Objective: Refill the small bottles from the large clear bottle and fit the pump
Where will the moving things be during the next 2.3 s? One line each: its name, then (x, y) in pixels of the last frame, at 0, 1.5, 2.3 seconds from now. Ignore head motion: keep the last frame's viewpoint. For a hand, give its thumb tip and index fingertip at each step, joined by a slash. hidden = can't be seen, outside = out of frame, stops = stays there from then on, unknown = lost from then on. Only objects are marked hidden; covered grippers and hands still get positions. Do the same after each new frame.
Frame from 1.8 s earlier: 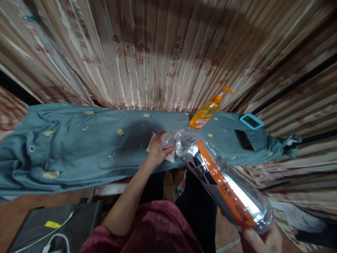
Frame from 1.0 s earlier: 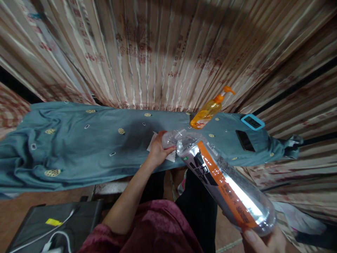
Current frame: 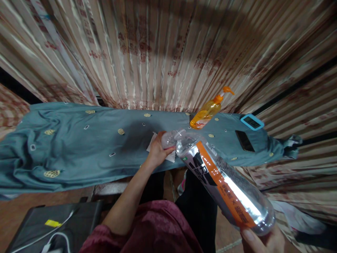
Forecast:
right hand: (237, 220)/(247, 193) (238, 215)/(245, 193) (236, 213)/(244, 191)

